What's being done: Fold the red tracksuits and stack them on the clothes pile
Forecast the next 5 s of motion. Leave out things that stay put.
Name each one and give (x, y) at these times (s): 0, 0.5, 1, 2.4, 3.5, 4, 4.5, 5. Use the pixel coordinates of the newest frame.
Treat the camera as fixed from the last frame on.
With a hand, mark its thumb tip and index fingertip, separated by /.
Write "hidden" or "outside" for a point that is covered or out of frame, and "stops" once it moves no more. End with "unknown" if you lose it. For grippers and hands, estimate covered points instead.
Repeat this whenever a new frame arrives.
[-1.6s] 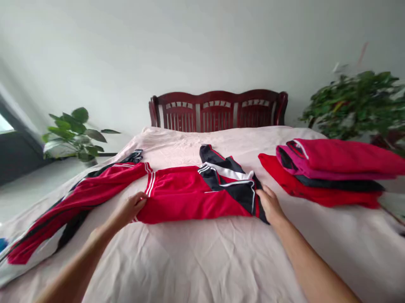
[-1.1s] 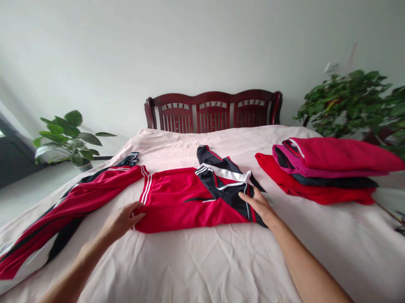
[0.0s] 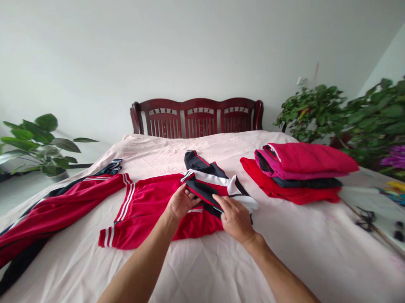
left hand: (188, 185)/(192, 185) (166, 184)/(171, 184) (145, 195)/(147, 197) (120, 221)/(121, 218) (119, 227)/(114, 222) (114, 229)/(116, 220) (106, 233)/(112, 230) (102, 231)/(108, 225)
right hand: (229, 211)/(214, 195) (247, 202)/(240, 191) (253, 208)/(243, 199) (253, 207)/(245, 198) (234, 205)/(229, 200) (228, 220)/(218, 219) (233, 225)/(227, 231) (234, 216)/(225, 212)

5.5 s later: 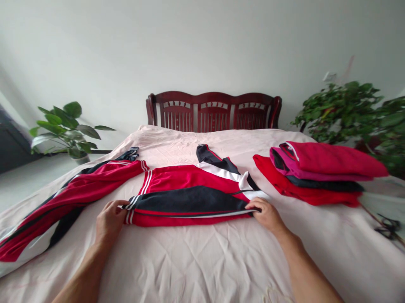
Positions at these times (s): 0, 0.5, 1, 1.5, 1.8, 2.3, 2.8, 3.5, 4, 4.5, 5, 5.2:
left hand: (125, 208)/(128, 204) (117, 207)/(126, 205) (152, 207)/(156, 208) (158, 216)/(157, 206) (155, 215)/(156, 205) (141, 209)/(146, 206) (137, 207)/(143, 208) (159, 211)/(164, 203) (159, 212)/(161, 200) (154, 206)/(157, 199) stops
right hand: (257, 211)/(247, 209) (256, 212)/(244, 210) (256, 210)/(245, 203) (255, 202)/(257, 199) (257, 205)/(255, 199) (255, 210)/(248, 210) (256, 210)/(248, 210) (234, 207)/(227, 204) (240, 205)/(233, 199) stops

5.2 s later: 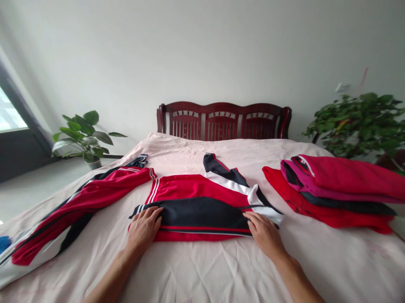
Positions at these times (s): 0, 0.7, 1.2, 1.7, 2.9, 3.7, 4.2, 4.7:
left hand: (160, 216)/(163, 208) (165, 194)/(166, 197) (164, 180)/(165, 175) (163, 180)/(165, 182) (188, 201)/(193, 194) (190, 177)/(190, 177) (208, 178)/(206, 174) (159, 181)/(161, 176)
right hand: (250, 220)/(242, 214) (223, 195)/(217, 193) (211, 176)/(205, 172) (211, 176)/(208, 176) unknown

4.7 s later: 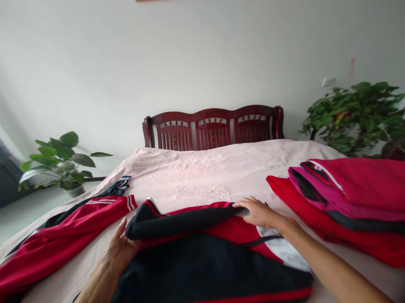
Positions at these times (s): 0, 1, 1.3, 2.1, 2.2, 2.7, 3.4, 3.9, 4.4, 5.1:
red, navy and white tracksuit jacket: (199, 248) (199, 247) (200, 248) (202, 247) (203, 246) (202, 249) (198, 254) (200, 254) (198, 256) (198, 261)
left hand: (132, 219)/(137, 210) (129, 228)/(128, 223) (126, 225)/(126, 224) (216, 242)/(215, 234) (226, 245)/(224, 231) (222, 254)/(233, 246) (166, 232)/(168, 217) (148, 237)/(150, 220) (146, 239)/(146, 220) (103, 260)/(109, 254)
right hand: (247, 216)/(233, 208) (231, 201)/(228, 200) (222, 229)/(215, 230) (240, 191)/(244, 201) (237, 192)/(243, 201) (240, 199)/(248, 203) (226, 219)/(228, 205) (235, 217)/(242, 204) (231, 221)/(234, 208) (208, 270)/(206, 245)

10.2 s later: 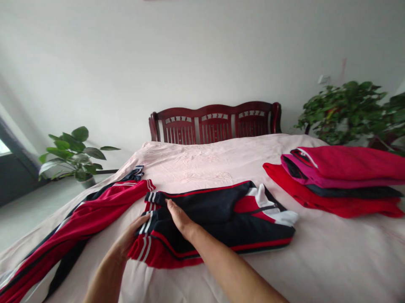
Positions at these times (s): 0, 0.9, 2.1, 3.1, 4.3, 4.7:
red, navy and white tracksuit jacket: (212, 221) (237, 220) (208, 229) (232, 215) (224, 230) (218, 235)
left hand: (152, 214)/(156, 210) (245, 225)/(246, 212) (179, 222)/(176, 220) (264, 246)/(252, 212) (219, 247)/(221, 250) (201, 215)/(209, 208)
right hand: (170, 197)/(164, 197) (230, 190)/(228, 183) (215, 219)/(210, 204) (252, 194)/(237, 199) (226, 197)/(232, 195) (230, 198)/(228, 187)

